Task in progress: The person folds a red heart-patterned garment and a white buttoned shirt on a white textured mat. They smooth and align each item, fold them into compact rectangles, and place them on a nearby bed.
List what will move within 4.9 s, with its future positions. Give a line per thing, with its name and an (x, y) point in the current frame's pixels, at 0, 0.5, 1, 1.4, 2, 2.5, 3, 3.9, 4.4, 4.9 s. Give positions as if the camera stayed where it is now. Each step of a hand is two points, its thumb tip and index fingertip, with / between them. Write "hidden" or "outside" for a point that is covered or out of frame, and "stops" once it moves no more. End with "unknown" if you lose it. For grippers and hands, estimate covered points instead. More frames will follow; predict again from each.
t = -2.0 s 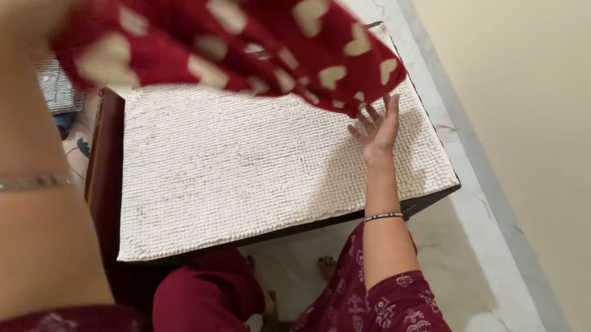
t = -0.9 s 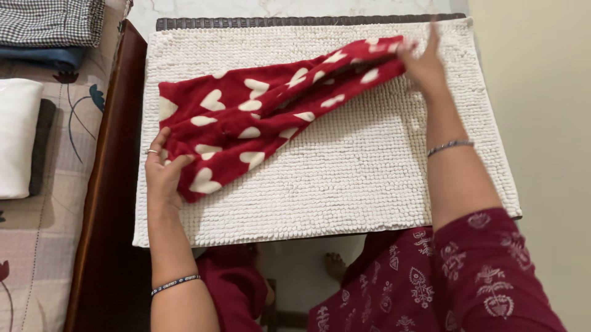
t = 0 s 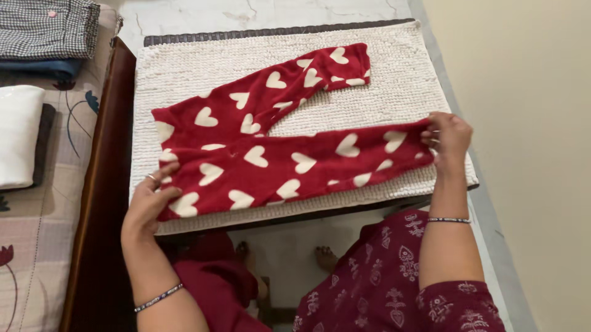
red heart-patterned pants: (268, 148) (259, 156) (246, 151) (246, 151) (252, 165) (263, 165) (252, 167) stops
left hand: (178, 195)/(176, 167) (178, 181)/(173, 157) (262, 174)/(253, 146) (218, 185)/(193, 161) (166, 213)/(160, 222) (160, 218)/(161, 225) (279, 193)/(271, 164) (248, 187)/(229, 164) (280, 191)/(270, 165) (270, 191)/(250, 165)
right hand: (434, 115)/(435, 113) (381, 145)/(404, 135) (309, 167)/(307, 164) (334, 166)/(348, 141) (393, 154)/(408, 149) (401, 150)/(417, 135) (285, 190)/(282, 168) (313, 179)/(319, 151) (283, 190)/(280, 165) (313, 176)/(322, 148)

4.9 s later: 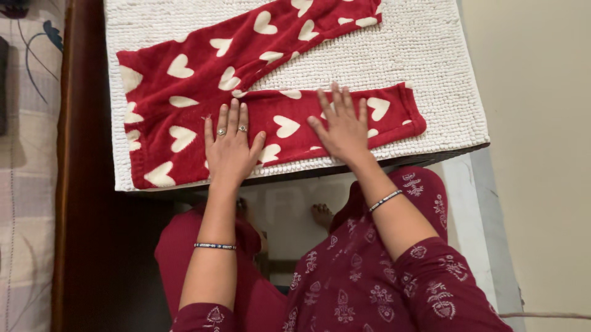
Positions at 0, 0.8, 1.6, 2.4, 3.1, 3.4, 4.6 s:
left hand: (262, 133)/(241, 103) (264, 134)/(244, 103) (199, 124)/(192, 115) (202, 126)/(199, 123) (210, 135)/(208, 128) (213, 139)/(205, 129) (139, 143)/(110, 129)
right hand: (310, 119)/(321, 87) (297, 135)/(303, 103) (249, 150)/(237, 124) (244, 150)/(223, 125) (243, 150)/(222, 125) (243, 151)/(222, 125) (302, 116)/(315, 86)

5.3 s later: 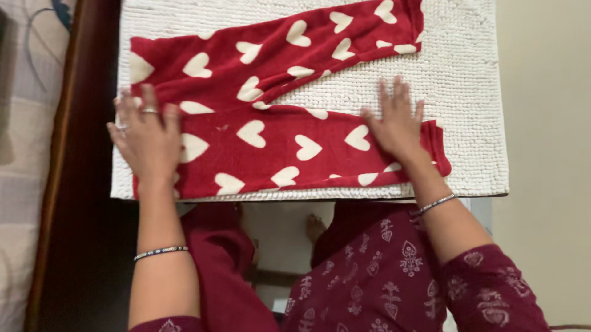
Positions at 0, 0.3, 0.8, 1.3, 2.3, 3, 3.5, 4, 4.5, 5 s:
red heart-patterned pants: (270, 113) (273, 113) (283, 111) (282, 108) (272, 94) (290, 146) (289, 141) (272, 140) (272, 140) (268, 133)
left hand: (175, 107)/(141, 85) (151, 94)/(135, 106) (147, 89)/(131, 87) (260, 61)/(252, 33) (120, 10)/outside (144, 163)/(149, 155) (161, 137)/(157, 121) (213, 127)/(204, 116) (263, 140)/(243, 105) (246, 92)/(251, 89)
right hand: (360, 110)/(383, 79) (396, 55)/(427, 47) (420, 77)/(429, 68) (306, 61)/(312, 30) (435, 41)/(435, 32) (435, 175)/(427, 170) (418, 137)/(445, 117) (342, 109)/(349, 84) (294, 140)/(304, 106) (249, 166)/(244, 131)

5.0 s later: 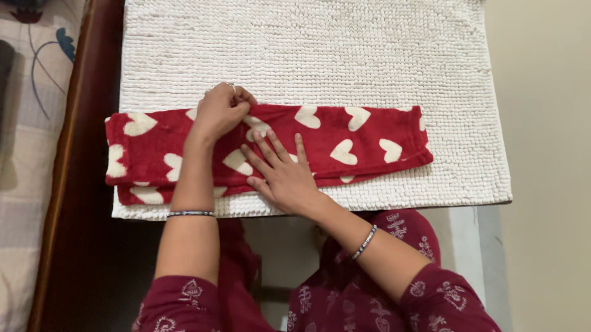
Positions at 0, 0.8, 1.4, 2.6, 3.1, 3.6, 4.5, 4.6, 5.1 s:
left hand: (245, 107)/(249, 104) (239, 103)/(239, 109) (239, 96)/(239, 91) (411, 115)/(399, 105) (421, 138)/(418, 108) (327, 137)/(325, 116) (157, 149)/(139, 131) (133, 159)/(132, 150) (154, 179)/(157, 172)
right hand: (250, 180)/(244, 146) (251, 177)/(245, 142) (251, 177)/(245, 141) (248, 180)/(248, 141) (252, 176)/(253, 138) (288, 163)/(290, 126) (350, 138)/(368, 107) (362, 133)/(373, 112) (359, 161)/(357, 153)

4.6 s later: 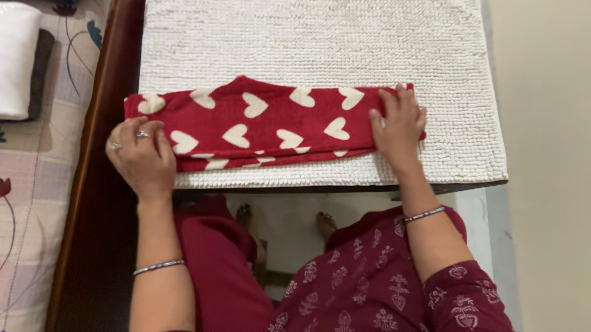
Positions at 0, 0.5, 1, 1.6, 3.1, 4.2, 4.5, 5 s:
left hand: (167, 135)/(165, 128) (183, 153)/(186, 146) (179, 149)/(183, 142) (176, 163)/(184, 154) (256, 132)/(251, 119) (281, 128)/(266, 98) (237, 132)/(212, 110) (293, 158)/(277, 124)
right hand: (369, 116)/(380, 95) (367, 140)/(365, 133) (361, 137)/(362, 131) (365, 143)/(368, 138) (328, 125)/(335, 87) (330, 129)/(338, 99) (361, 117)/(381, 91) (399, 118)/(433, 103)

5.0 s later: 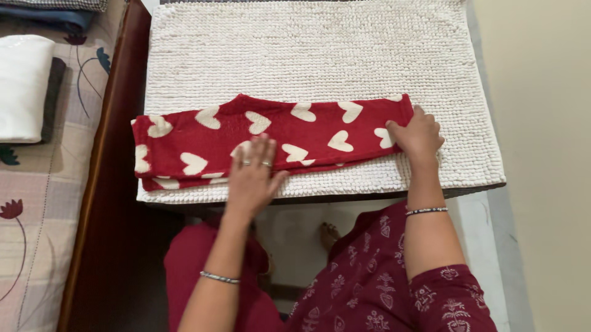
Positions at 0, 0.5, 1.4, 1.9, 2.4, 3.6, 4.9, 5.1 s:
red heart-patterned pants: (274, 138) (274, 140) (287, 141) (264, 145) (259, 142) (267, 141) (296, 134) (295, 132)
left hand: (286, 170)/(269, 138) (313, 170)/(303, 141) (347, 181)/(338, 148) (345, 183)/(333, 156) (301, 156)/(290, 163) (192, 136)/(180, 127) (286, 159)/(274, 148) (283, 171)/(276, 169)
right hand: (387, 126)/(418, 109) (392, 122)/(402, 121) (410, 116)/(419, 115) (332, 142)/(339, 113) (316, 134)/(341, 109) (326, 141)/(336, 103) (351, 125)/(362, 98) (349, 123)/(362, 95)

